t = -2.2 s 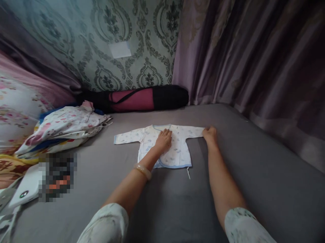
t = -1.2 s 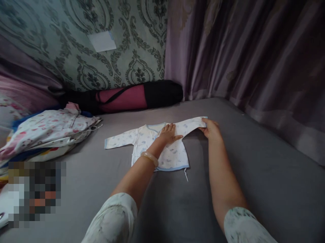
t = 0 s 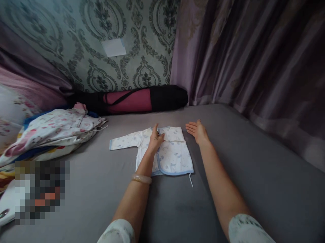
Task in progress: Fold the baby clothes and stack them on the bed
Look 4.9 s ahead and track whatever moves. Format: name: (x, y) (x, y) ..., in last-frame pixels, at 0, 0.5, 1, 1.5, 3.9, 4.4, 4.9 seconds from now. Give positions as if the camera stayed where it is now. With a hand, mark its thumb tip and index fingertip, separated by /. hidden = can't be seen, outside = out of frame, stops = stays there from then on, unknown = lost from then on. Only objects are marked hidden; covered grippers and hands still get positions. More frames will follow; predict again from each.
left hand: (163, 134)/(159, 125) (159, 134)/(163, 129) (158, 138)/(160, 132) (147, 141)/(145, 136) (110, 138)/(110, 139) (112, 133)/(112, 134) unknown
right hand: (197, 120)/(187, 122) (173, 135)/(174, 129) (172, 136)/(175, 129) (168, 135)/(172, 128) (149, 130)/(147, 129) (135, 140)/(138, 132) (151, 134)/(154, 126)

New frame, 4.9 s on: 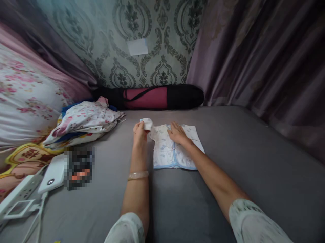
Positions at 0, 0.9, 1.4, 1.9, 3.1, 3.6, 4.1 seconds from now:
right hand: (167, 130)/(169, 123) (177, 128)/(176, 127) (182, 130)/(181, 127) (180, 130)/(180, 124) (174, 135)/(175, 129) unknown

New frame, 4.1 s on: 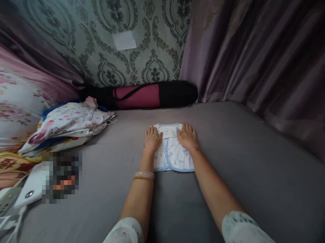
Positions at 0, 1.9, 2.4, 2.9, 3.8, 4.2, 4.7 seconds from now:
left hand: (161, 133)/(155, 128) (146, 134)/(147, 127) (152, 134)/(155, 126) (167, 139)/(172, 131) (157, 173)/(157, 159) (149, 175)/(153, 170) (146, 171)/(152, 168)
right hand: (179, 130)/(184, 125) (150, 133)/(150, 126) (159, 132)/(161, 125) (175, 140)/(175, 129) (198, 172)/(192, 162) (203, 172)/(195, 170) (204, 170)/(192, 166)

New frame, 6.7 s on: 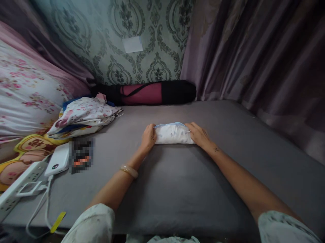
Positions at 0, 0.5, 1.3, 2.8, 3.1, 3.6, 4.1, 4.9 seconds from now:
left hand: (153, 130)/(157, 127) (154, 128)/(155, 127) (154, 126)/(153, 124) (163, 133)/(159, 127) (160, 133)/(155, 127) (159, 132)/(157, 127) (156, 131)/(156, 126) (150, 130)/(153, 125)
right hand: (192, 131)/(183, 125) (189, 125)/(187, 124) (180, 127)/(178, 124) (180, 132)/(182, 125) (184, 131)/(188, 125) (182, 131)/(184, 125) (173, 131)/(174, 124) (165, 133)/(167, 126)

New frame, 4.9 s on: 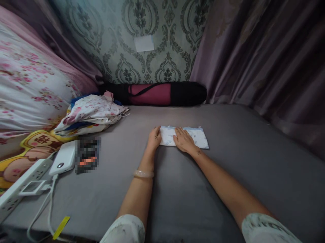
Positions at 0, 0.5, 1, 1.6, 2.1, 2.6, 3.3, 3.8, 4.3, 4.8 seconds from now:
left hand: (158, 132)/(161, 127) (155, 131)/(158, 126) (152, 130)/(155, 125) (166, 128)/(168, 124) (179, 136)/(178, 130) (179, 136)/(177, 130) (177, 134)/(173, 128) (171, 133)/(165, 128) (167, 130)/(168, 128) (168, 129)/(168, 128)
right hand: (174, 136)/(176, 129) (167, 136)/(170, 128) (156, 136)/(158, 128) (174, 133)/(173, 126) (182, 137)/(180, 129) (181, 137)/(180, 130) (186, 134)/(186, 128) (192, 133)/(197, 128) (197, 131)/(195, 129) (197, 131)/(193, 129)

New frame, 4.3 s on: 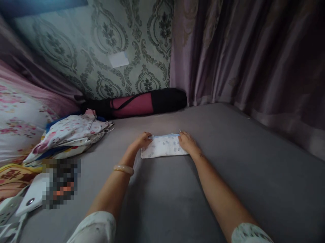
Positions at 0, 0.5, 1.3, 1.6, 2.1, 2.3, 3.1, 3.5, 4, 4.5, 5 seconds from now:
left hand: (151, 140)/(152, 137) (150, 139)/(151, 138) (139, 153)/(146, 150) (142, 148)/(149, 145) (162, 141)/(161, 135) (163, 141)/(161, 135) (158, 140)/(155, 134) (152, 139)/(149, 135) (151, 138)/(149, 134) (146, 138)/(148, 133) (139, 134)/(141, 131)
right hand: (180, 136)/(179, 134) (180, 136)/(177, 134) (185, 147)/(178, 147) (179, 141)/(173, 140) (164, 143)/(162, 135) (164, 143)/(162, 135) (168, 139)/(172, 132) (172, 138)/(178, 132) (160, 139)/(163, 132) (154, 139)/(157, 133) (147, 140)/(150, 134)

